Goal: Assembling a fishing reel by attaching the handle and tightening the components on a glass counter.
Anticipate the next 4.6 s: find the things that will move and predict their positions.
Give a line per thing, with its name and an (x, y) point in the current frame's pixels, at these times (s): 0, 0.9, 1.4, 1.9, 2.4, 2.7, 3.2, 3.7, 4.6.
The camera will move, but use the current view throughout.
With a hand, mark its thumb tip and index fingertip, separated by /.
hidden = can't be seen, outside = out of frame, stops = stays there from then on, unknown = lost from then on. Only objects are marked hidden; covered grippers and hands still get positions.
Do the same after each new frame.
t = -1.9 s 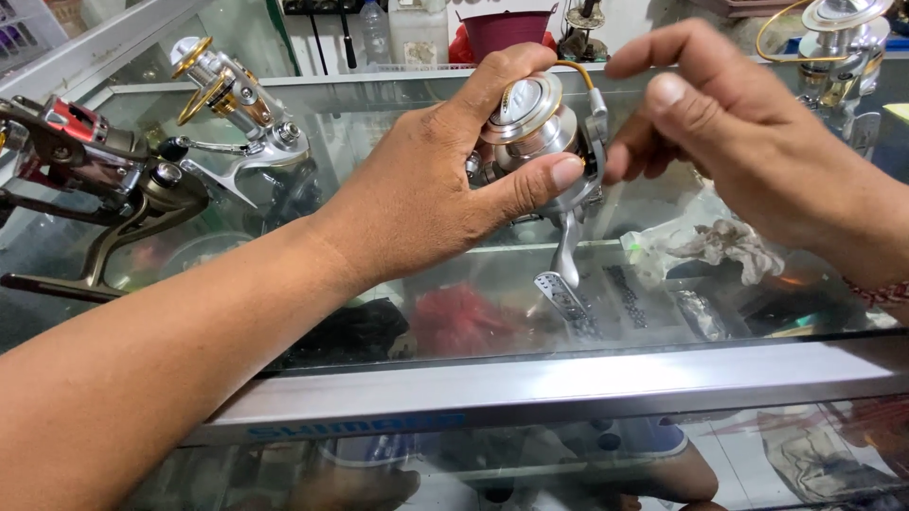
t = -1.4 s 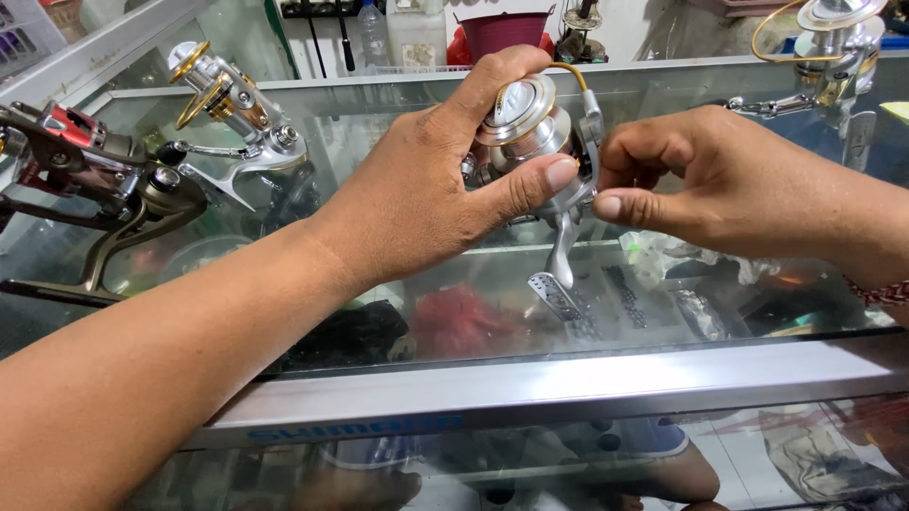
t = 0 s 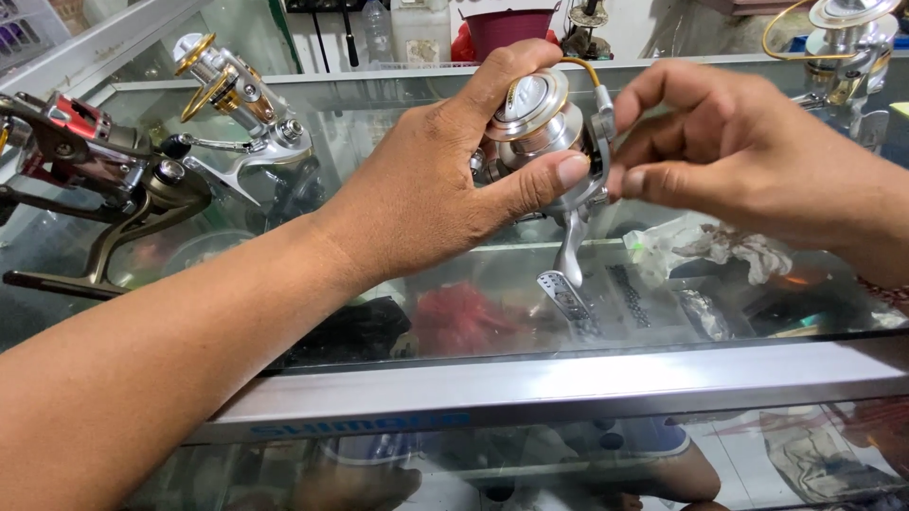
right hand: (627, 179)/(617, 144) (593, 212)/(622, 207) (592, 212)/(626, 215) (593, 209)/(622, 208) (591, 211)/(619, 208) (592, 209)/(620, 211) (595, 217)/(616, 203) (627, 168)/(630, 126) (597, 214)/(621, 203)

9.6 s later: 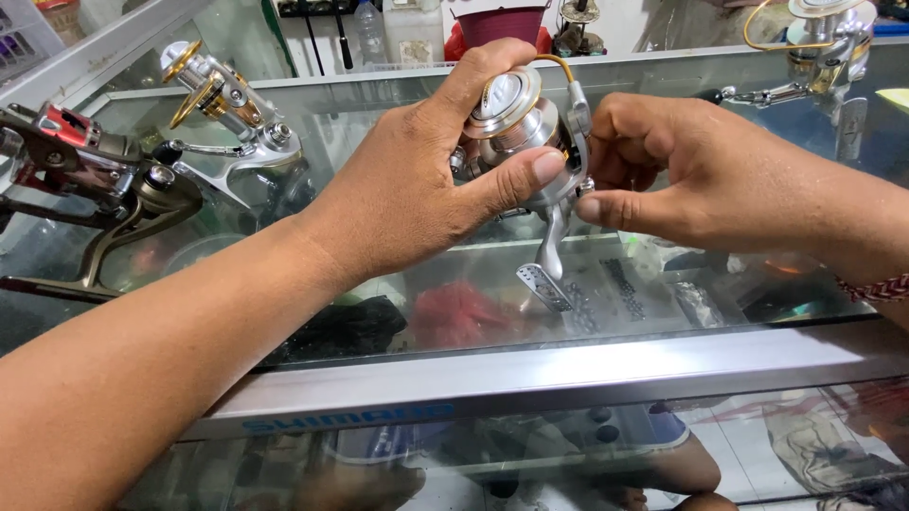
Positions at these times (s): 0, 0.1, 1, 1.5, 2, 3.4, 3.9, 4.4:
silver spinning reel with gold bail: (528, 150) (528, 150) (529, 151) (529, 151) (529, 150) (531, 151) (527, 148) (501, 134)
small chrome handle screw cap: (587, 185) (587, 185) (587, 184) (586, 185) hidden hidden (603, 174) (581, 242)
left hand: (550, 164)/(537, 65) (550, 164)/(537, 63) (551, 166)/(537, 65) (552, 166)/(540, 65) (552, 166)/(540, 65) (553, 166)/(540, 65) (550, 163)/(539, 62) (525, 141)/(501, 47)
right hand: (575, 211)/(601, 195) (573, 205)/(607, 205) (574, 210)/(606, 202) (572, 212)/(605, 203) (573, 196)/(604, 213) (584, 195)/(593, 116) (596, 192)/(595, 110) (587, 262)/(592, 241)

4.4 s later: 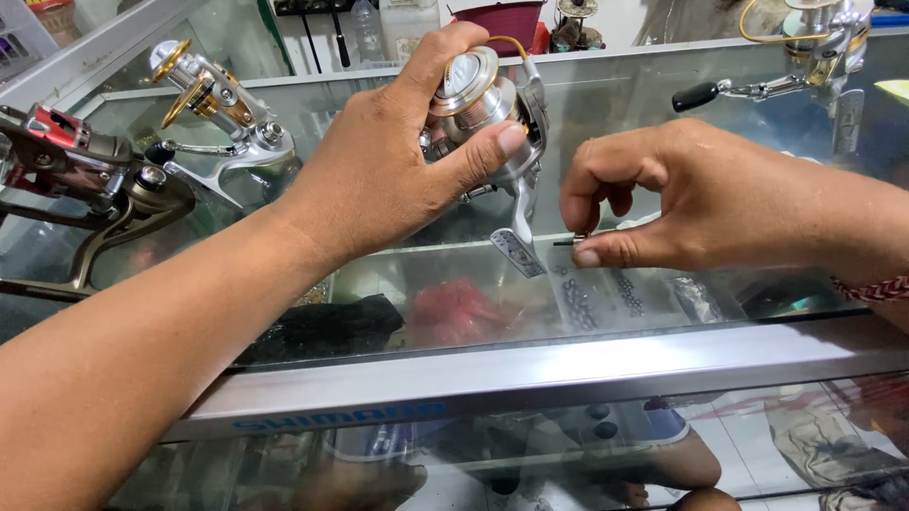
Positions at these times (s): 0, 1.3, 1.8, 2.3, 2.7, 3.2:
silver spinning reel with gold bail: (490, 131) (501, 120) (498, 117) (511, 124) (506, 115) (512, 114)
left hand: (514, 138)/(490, 42) (479, 176)/(472, 19) (465, 173)/(480, 19) (465, 176)/(497, 40) (467, 175)/(488, 26) (448, 191)/(462, 36)
right hand: (580, 259)/(585, 238) (561, 217)/(536, 213) (582, 214)/(554, 215) (588, 242)/(557, 237) (587, 215)/(564, 226) (598, 213)/(570, 222)

